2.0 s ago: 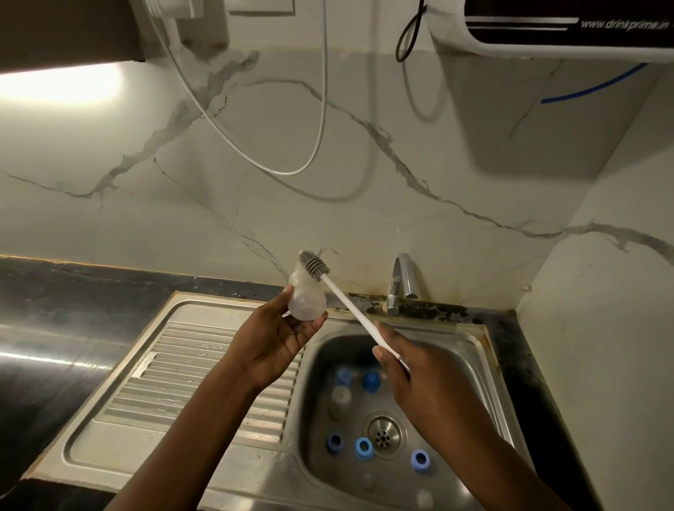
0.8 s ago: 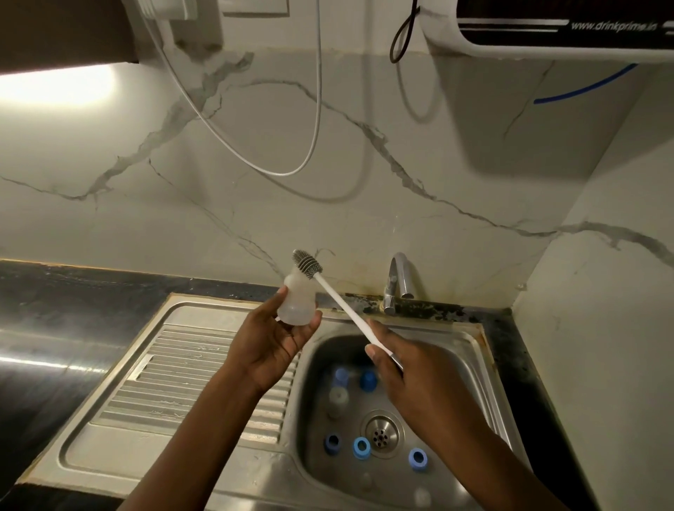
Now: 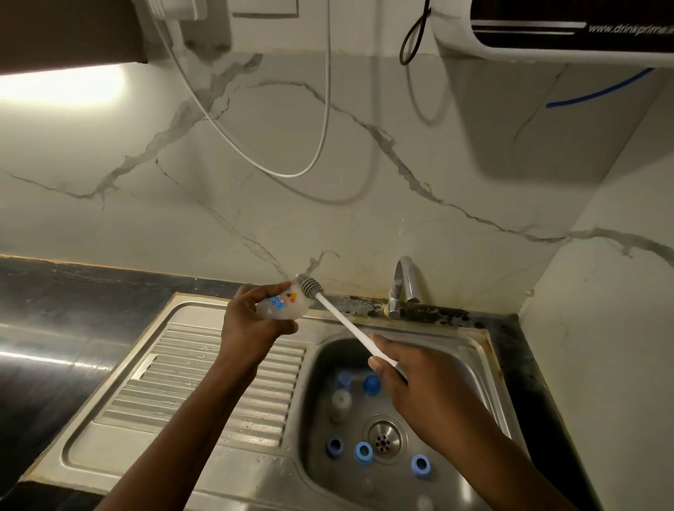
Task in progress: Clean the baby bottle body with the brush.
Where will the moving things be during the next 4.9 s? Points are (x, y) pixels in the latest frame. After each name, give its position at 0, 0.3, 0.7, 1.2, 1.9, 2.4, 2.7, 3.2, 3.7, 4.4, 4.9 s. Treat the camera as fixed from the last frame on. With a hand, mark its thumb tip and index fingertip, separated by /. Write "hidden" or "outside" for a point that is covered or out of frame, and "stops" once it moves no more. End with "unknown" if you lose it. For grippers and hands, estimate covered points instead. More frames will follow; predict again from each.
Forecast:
white bottle brush with grey bristles: (355, 330) (352, 322) (353, 337) (351, 336) (352, 335) (359, 333) (347, 331) (337, 330) (337, 325) (341, 330) (357, 331)
translucent baby bottle body: (284, 301) (283, 293) (277, 290) (291, 307) (293, 312) (262, 291) (268, 292) (283, 287) (293, 290) (289, 292) (306, 299)
left hand: (300, 329)/(290, 289) (297, 309)/(283, 280) (278, 292)/(275, 278) (281, 296)/(292, 305) (285, 302)/(309, 322) (252, 280)/(279, 295) (267, 284)/(286, 291) (266, 276)/(294, 291) (277, 280)/(311, 294) (273, 281)/(309, 292) (293, 288)/(326, 305)
right hand: (374, 353)/(374, 321) (373, 352)/(373, 317) (378, 367)/(373, 334) (370, 367)/(365, 336) (375, 370)/(372, 345) (384, 372)/(379, 341) (374, 373)/(372, 336) (362, 370)/(355, 329) (357, 366)/(355, 324) (364, 366)/(362, 326) (381, 366)/(378, 328)

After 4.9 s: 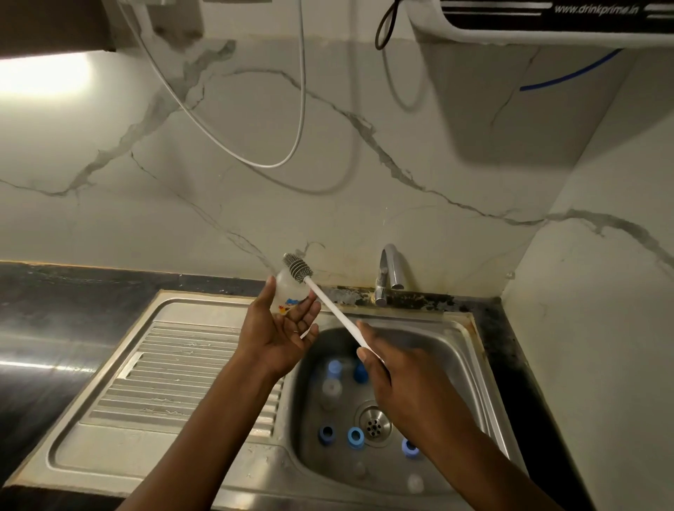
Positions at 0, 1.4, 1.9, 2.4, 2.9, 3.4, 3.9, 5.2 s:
white bottle brush with grey bristles: (341, 317) (364, 337) (346, 329) (348, 348) (345, 335) (336, 358) (347, 330) (333, 353)
translucent baby bottle body: (291, 289) (272, 306) (278, 315) (289, 321) (294, 306) (286, 318) (294, 301) (274, 313)
left hand: (276, 278)/(311, 294) (272, 313)/(273, 284) (273, 313)/(285, 306) (293, 317)/(296, 309) (291, 298)/(296, 295) (290, 310)/(296, 289) (298, 293)/(295, 280) (269, 290)/(282, 289)
right hand: (365, 350)/(362, 314) (410, 357)/(390, 325) (413, 373)/(387, 325) (380, 367)/(366, 340) (377, 368)/(363, 327) (368, 383)/(350, 362) (376, 356)/(362, 324) (380, 379)/(361, 345)

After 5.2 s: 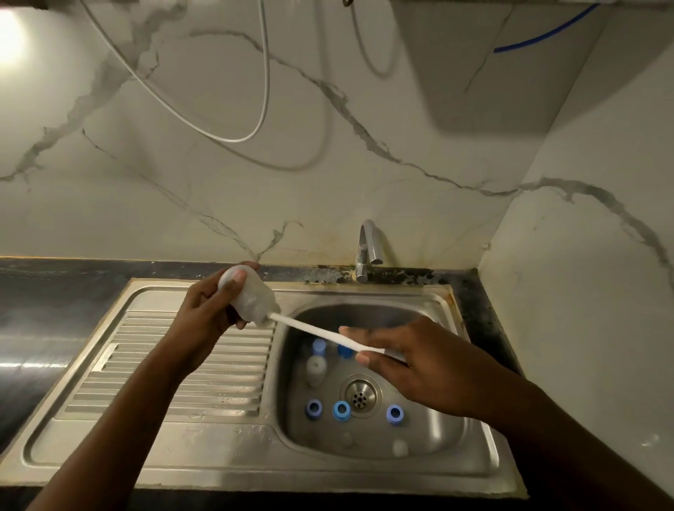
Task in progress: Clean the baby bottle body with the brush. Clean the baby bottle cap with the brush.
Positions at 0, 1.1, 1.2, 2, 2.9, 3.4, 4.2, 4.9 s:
white bottle brush with grey bristles: (312, 330) (328, 317) (329, 308) (342, 329) (342, 319) (381, 326) (424, 356) (431, 376)
translucent baby bottle body: (250, 294) (261, 287) (268, 283) (292, 294) (286, 283) (266, 282) (337, 341) hidden
left hand: (242, 270)/(257, 269) (240, 269)/(265, 267) (249, 269)/(267, 265) (277, 280)/(291, 272) (275, 270)/(287, 265) (254, 270)/(262, 265) (344, 355)/(337, 328) (347, 371)/(350, 343)
right hand: (360, 352)/(340, 320) (371, 346)/(353, 313) (373, 338)/(358, 305) (373, 357)/(358, 329) (383, 354)/(366, 327) (419, 355)/(401, 317) (455, 388)/(442, 361) (462, 404)/(451, 382)

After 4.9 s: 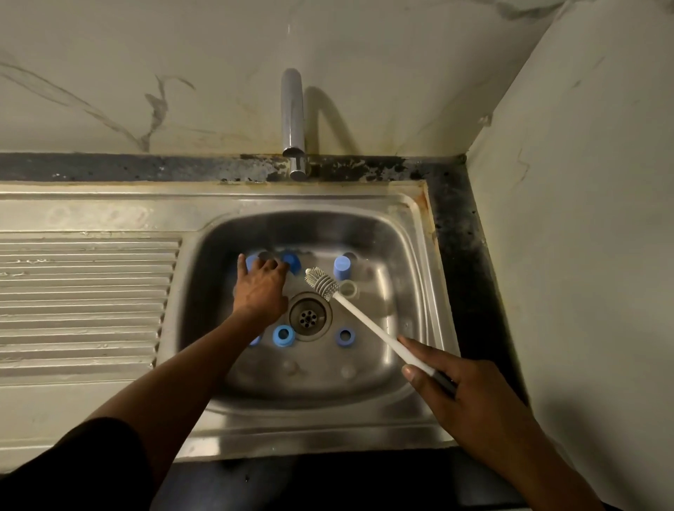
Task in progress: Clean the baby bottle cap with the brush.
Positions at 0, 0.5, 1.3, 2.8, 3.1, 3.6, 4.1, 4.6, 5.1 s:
white bottle brush with grey bristles: (375, 328) (380, 328) (376, 334) (151, 313) (136, 281) (103, 309) (107, 337) (100, 336) (72, 327)
bright blue bottle cap ring: (283, 336) (283, 336) (291, 340) (83, 239) (67, 238) (54, 232) (50, 234) (55, 230) (37, 220)
left hand: (285, 296)/(289, 261) (293, 305)/(293, 261) (288, 339)/(295, 326) (43, 199)/(111, 240) (20, 198)/(99, 240) outside/(85, 236) outside/(78, 236) outside/(77, 234) outside/(58, 217)
right hand: (412, 371)/(403, 333) (418, 370)/(407, 332) (410, 377)/(402, 337) (208, 348)/(203, 285) (192, 334)/(214, 265) (154, 362)/(165, 305) (157, 384)/(175, 351) (154, 381)/(174, 344) (135, 375)/(147, 318)

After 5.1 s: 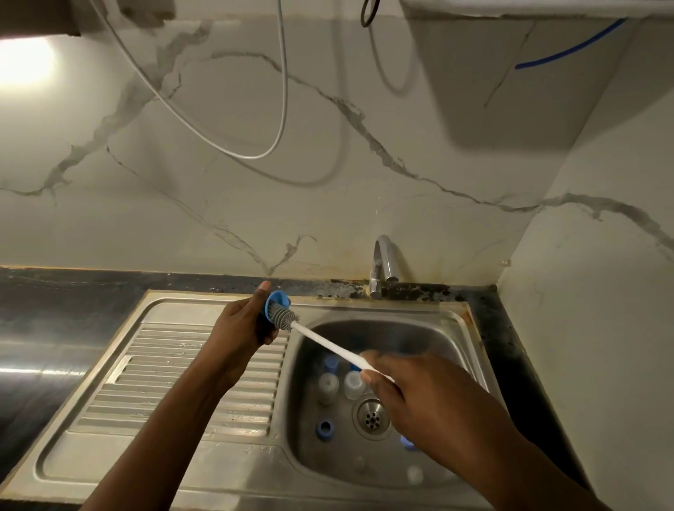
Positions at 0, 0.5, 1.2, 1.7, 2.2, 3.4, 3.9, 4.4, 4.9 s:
white bottle brush with grey bristles: (332, 347) (332, 350) (362, 322) (353, 317) (357, 322) (342, 315) (339, 311) (333, 322) (339, 316)
bright blue bottle cap ring: (277, 307) (273, 306) (273, 297) (302, 304) (295, 297) (271, 288) (299, 294) (270, 287) (279, 286)
left hand: (264, 284)/(282, 306) (267, 274)/(281, 307) (267, 294)/(273, 286) (304, 307)/(299, 287) (295, 299)/(290, 282) (267, 286)/(269, 274) (282, 290)/(294, 287) (253, 285)/(272, 280) (264, 283)/(279, 280)
right hand: (367, 366)/(354, 350) (365, 371)/(356, 359) (395, 349)/(385, 346) (377, 338)/(371, 320) (383, 344)/(376, 329) (370, 348)/(365, 322) (361, 338)/(358, 317) (361, 352)/(355, 324) (360, 344)/(357, 319)

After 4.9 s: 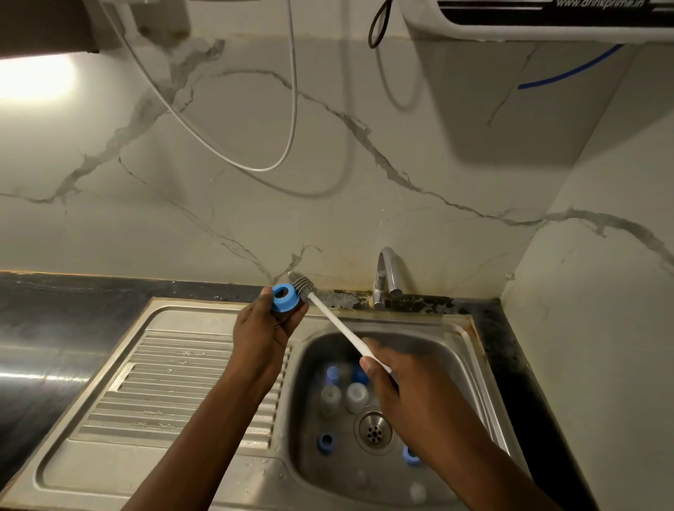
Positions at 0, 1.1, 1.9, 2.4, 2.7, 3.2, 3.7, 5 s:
white bottle brush with grey bristles: (343, 329) (351, 341) (354, 331) (354, 329) (357, 339) (356, 341) (344, 334) (343, 342)
bright blue bottle cap ring: (284, 297) (277, 300) (288, 302) (298, 313) (291, 314) (280, 315) (302, 318) (297, 303)
left hand: (270, 294)/(284, 291) (265, 287)/(277, 296) (284, 297)/(292, 298) (295, 302)/(304, 305) (291, 305)/(304, 306) (282, 307)/(292, 311) (291, 311)/(306, 312) (290, 298)/(307, 300)
right hand: (365, 357)/(361, 331) (377, 365)/(371, 334) (382, 362)/(377, 334) (387, 360)/(379, 328) (393, 372)/(382, 338) (393, 368)/(382, 338) (372, 367)/(366, 334) (378, 368)/(370, 336)

